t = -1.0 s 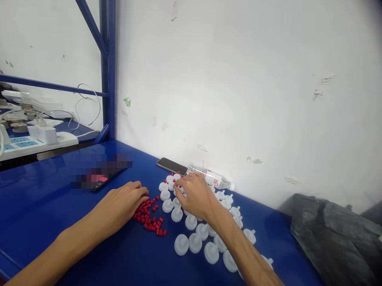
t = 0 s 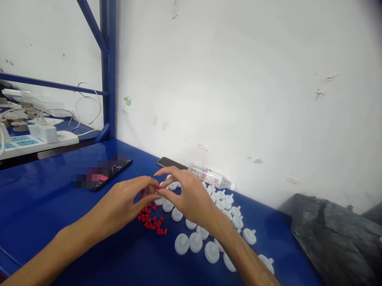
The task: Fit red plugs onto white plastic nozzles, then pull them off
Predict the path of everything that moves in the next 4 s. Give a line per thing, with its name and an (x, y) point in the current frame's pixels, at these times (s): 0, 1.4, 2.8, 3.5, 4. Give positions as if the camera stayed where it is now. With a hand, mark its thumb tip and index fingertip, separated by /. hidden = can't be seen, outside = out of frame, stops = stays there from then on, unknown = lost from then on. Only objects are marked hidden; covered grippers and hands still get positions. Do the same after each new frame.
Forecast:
white plastic nozzle: (170, 187) (190, 167) hidden hidden hidden
left hand: (160, 195)/(159, 191) (138, 179)/(135, 189) unknown
right hand: (161, 189)/(153, 177) (188, 170)/(185, 164) (180, 183)/(177, 190) (174, 191)/(175, 173) (182, 186)/(183, 178)

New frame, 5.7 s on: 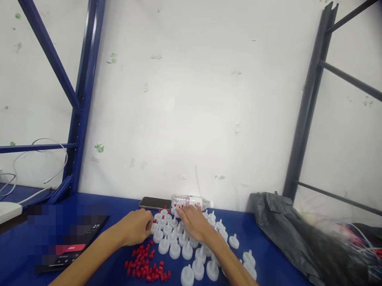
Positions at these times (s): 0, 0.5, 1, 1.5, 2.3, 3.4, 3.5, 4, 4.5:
white plastic nozzle: (178, 214) (172, 221) (189, 201) hidden hidden hidden hidden hidden hidden
white plastic nozzle: hidden hidden hidden hidden hidden (172, 204) (172, 203) (170, 209) (191, 192)
left hand: (149, 231)/(147, 230) (167, 218)/(164, 225) (156, 197)/(149, 209) (149, 220)/(146, 221) (150, 220)/(146, 226) (167, 212)/(163, 220) (165, 209)/(162, 217) (168, 206)/(160, 220) (157, 196)/(148, 209)
right hand: (178, 214)/(177, 214) (172, 227)/(167, 223) (185, 202)/(182, 199) (177, 210)/(178, 207) (181, 206)/(181, 202) (168, 219)/(168, 205) (167, 216)/(167, 204) (168, 219)/(165, 209) (186, 194)/(187, 188)

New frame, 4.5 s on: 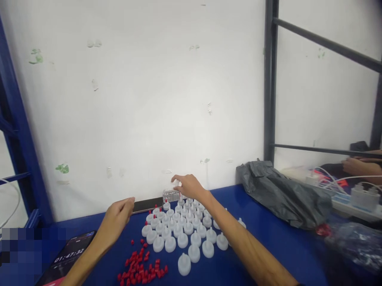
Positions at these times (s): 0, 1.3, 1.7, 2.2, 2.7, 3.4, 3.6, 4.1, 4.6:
white plastic nozzle: hidden hidden (170, 196) (152, 204) (173, 186) hidden hidden hidden hidden
left hand: (138, 200)/(131, 216) (142, 222)/(143, 223) (145, 218)/(145, 221) (147, 205)/(144, 211) unknown
right hand: (171, 188)/(172, 181) (173, 200)/(173, 194) (166, 200)/(167, 195) (146, 215)/(146, 205) (169, 188)/(167, 185) (144, 216)/(148, 212) (143, 221)/(147, 215) (145, 220)/(144, 220) (148, 220)/(153, 217)

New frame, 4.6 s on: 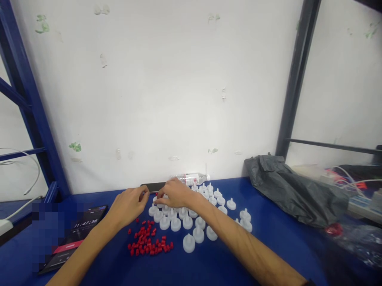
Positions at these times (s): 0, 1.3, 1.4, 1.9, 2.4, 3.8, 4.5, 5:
white plastic nozzle: (156, 201) (174, 173) (177, 172) hidden hidden hidden hidden hidden
white plastic nozzle: hidden (162, 196) (162, 196) (160, 195) (159, 201) (161, 187) (156, 190) (159, 192)
left hand: (147, 193)/(147, 199) (147, 183)/(143, 198) (148, 188)/(144, 198) (141, 209)/(146, 207) (147, 209)/(143, 210) (150, 190)/(148, 196) (151, 188)/(150, 194) (154, 193)/(154, 199)
right hand: (155, 202)/(160, 200) (171, 177)/(169, 173) (174, 175)/(173, 170) (157, 194)/(160, 192) (158, 200)/(159, 198) (162, 186)/(155, 183) (152, 195)/(148, 182) (153, 197)/(154, 190)

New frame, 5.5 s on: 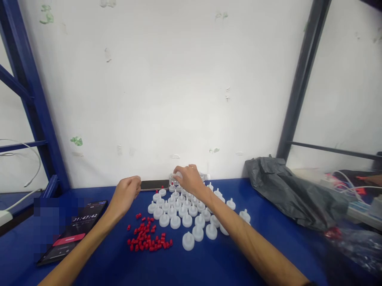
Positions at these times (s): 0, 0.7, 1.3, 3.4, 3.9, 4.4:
left hand: (146, 177)/(143, 190) (148, 197)/(144, 196) (148, 205)/(143, 205) (149, 199)/(145, 198) (150, 202)/(146, 201) (148, 189)/(147, 194)
right hand: (173, 175)/(174, 173) (164, 192)/(166, 188) (168, 187)/(172, 184) (167, 189)/(168, 184) (168, 186)/(169, 187) (152, 197)/(157, 198)

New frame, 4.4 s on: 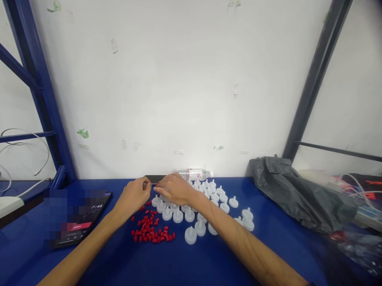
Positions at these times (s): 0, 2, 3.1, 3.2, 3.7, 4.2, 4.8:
white plastic nozzle: (160, 191) (178, 169) hidden hidden hidden hidden hidden
white plastic nozzle: hidden (165, 188) (160, 183) (158, 182) (154, 190) stops
left hand: (151, 184)/(150, 188) (154, 177)/(150, 191) (156, 183)/(155, 187) (155, 182)/(153, 187) (148, 184)/(148, 179) (149, 186)/(156, 181) (159, 182)/(157, 184)
right hand: (156, 191)/(160, 192) (175, 171)/(172, 165) (158, 189)/(157, 178) (158, 187)/(158, 179) (162, 185)/(162, 186) (163, 185)/(163, 186) (159, 187)/(153, 176)

